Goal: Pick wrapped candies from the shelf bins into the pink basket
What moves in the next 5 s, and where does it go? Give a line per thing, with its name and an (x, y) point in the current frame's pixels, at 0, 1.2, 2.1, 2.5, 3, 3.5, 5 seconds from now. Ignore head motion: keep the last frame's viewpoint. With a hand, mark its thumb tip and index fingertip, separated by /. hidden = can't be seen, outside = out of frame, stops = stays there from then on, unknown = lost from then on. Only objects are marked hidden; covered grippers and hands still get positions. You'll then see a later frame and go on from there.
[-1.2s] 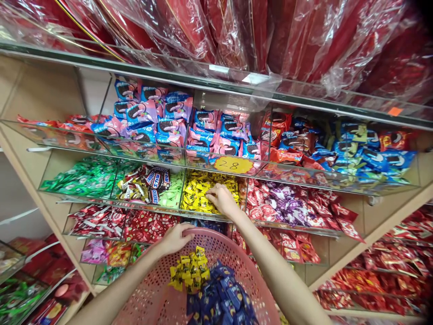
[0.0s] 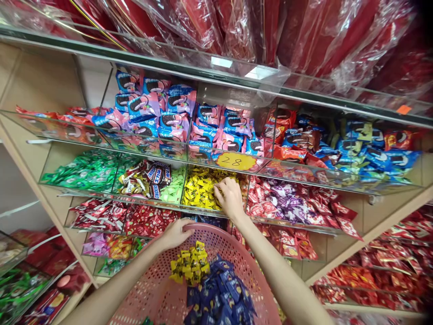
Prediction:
pink perforated plastic basket: (194, 293) (194, 297) (194, 300) (194, 297) (195, 298) (191, 302) (194, 298)
yellow wrapped candy: hidden hidden hidden hidden (209, 206) (192, 242) (193, 249)
right hand: (215, 188)/(214, 188) (205, 196)/(208, 196) (211, 210)/(210, 204) (208, 210)/(207, 211) (209, 205)/(208, 208) (199, 236)/(197, 240) (196, 235)/(194, 236)

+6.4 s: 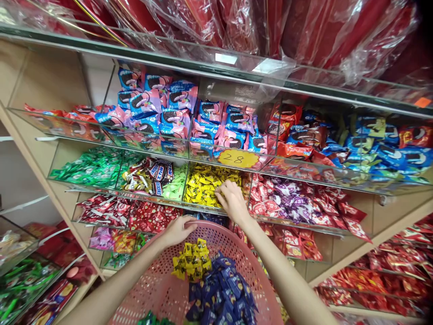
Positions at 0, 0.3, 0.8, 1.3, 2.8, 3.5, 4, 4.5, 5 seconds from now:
pink perforated plastic basket: (196, 292) (195, 292) (195, 292) (195, 293) (191, 298) stops
left hand: (196, 225)/(199, 222) (197, 225)/(199, 221) (196, 226)/(199, 221) (196, 225)/(199, 221) (197, 238)/(196, 239) (195, 239)/(195, 242) (194, 240)/(194, 243) stops
right hand: (217, 192)/(216, 193) (217, 202)/(217, 203) (214, 197)/(213, 185) (208, 198)/(209, 191) (196, 245)/(198, 239) (202, 249)/(205, 251) (204, 252)/(201, 237) (201, 249)/(200, 229) (196, 250)/(200, 251)

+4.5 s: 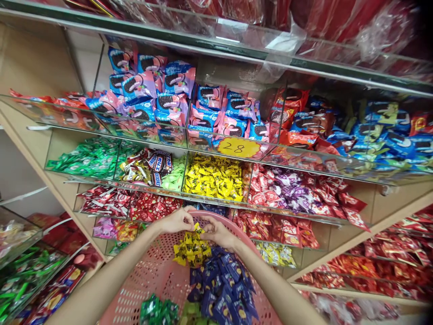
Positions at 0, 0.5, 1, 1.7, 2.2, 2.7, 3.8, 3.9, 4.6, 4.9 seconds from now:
yellow wrapped candy: hidden hidden hidden hidden hidden hidden (202, 205) (200, 208) (200, 233) (198, 237)
left hand: (194, 230)/(193, 233) (192, 231)/(193, 233) (199, 223)/(197, 228) (198, 223)/(198, 227) (197, 214)/(199, 212) (195, 213)/(197, 209) (195, 213)/(197, 213) (194, 213)/(195, 215) (195, 213)/(197, 209) (195, 213)/(197, 210)
right hand: (200, 238)/(199, 219) (195, 239)/(200, 239) (194, 235)/(199, 234) (193, 232)/(195, 227) (198, 219)/(203, 225) (225, 167)/(226, 165) (208, 200)/(208, 203) (207, 205)/(206, 209) (205, 232)/(205, 235) (201, 235)/(201, 240)

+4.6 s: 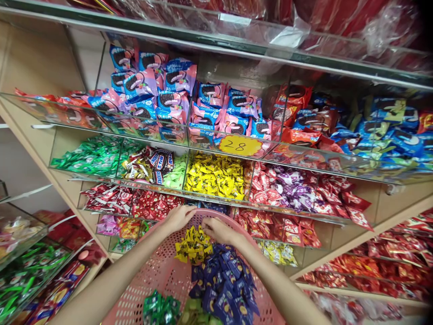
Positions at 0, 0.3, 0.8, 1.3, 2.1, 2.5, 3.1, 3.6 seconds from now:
pink perforated plastic basket: (193, 281) (193, 280) (194, 279) (195, 275) (193, 270) (193, 271) (193, 275) (193, 279)
yellow wrapped candy: hidden hidden hidden hidden hidden (199, 184) (198, 195) (196, 229)
right hand: (206, 229)/(206, 233) (202, 233)/(202, 237) (200, 230)/(200, 232) (205, 223)/(207, 229) (208, 179)/(207, 181) (201, 177)/(201, 182) (208, 188)/(206, 193) (200, 223)/(201, 228)

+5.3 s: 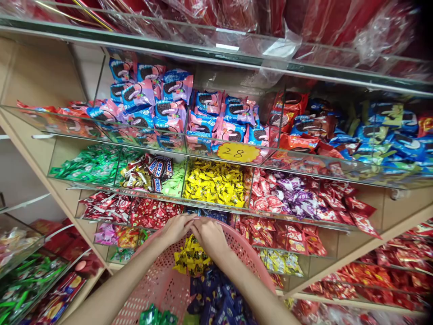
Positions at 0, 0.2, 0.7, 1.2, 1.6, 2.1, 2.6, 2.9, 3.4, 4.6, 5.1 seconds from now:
yellow wrapped candy: hidden hidden hidden hidden hidden (209, 211) (203, 214) (198, 218) (199, 243) (202, 238) hidden
right hand: (193, 225)/(195, 226) (206, 212)/(205, 212) (225, 199)/(227, 201) (232, 194)/(231, 198) (228, 196)/(224, 198) (215, 204)/(214, 209) (206, 215)/(206, 209) (203, 226)/(196, 212) (205, 247)/(190, 241) (211, 239)/(200, 234) (209, 238)/(201, 235)

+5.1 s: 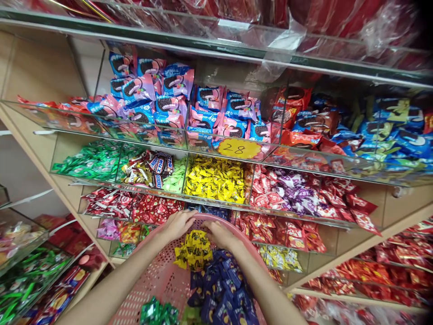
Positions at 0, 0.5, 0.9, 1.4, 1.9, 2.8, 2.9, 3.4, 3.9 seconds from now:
yellow wrapped candy: hidden hidden hidden (234, 190) (235, 185) (202, 214) (197, 215) (197, 239) (192, 241)
left hand: (194, 219)/(199, 211) (194, 219)/(198, 211) (195, 219)/(198, 211) (194, 219)/(197, 211) (194, 219)/(196, 212) (194, 219)/(197, 216) (194, 220)/(194, 221) (195, 220)/(199, 211) (195, 220)/(199, 211)
right hand: (209, 234)/(202, 231) (216, 206)/(210, 202) (234, 195)/(234, 188) (234, 195)/(232, 188) (238, 187)/(241, 178) (206, 209)/(201, 204) (200, 218)/(197, 207) (198, 247)/(195, 237) (195, 250)/(192, 242)

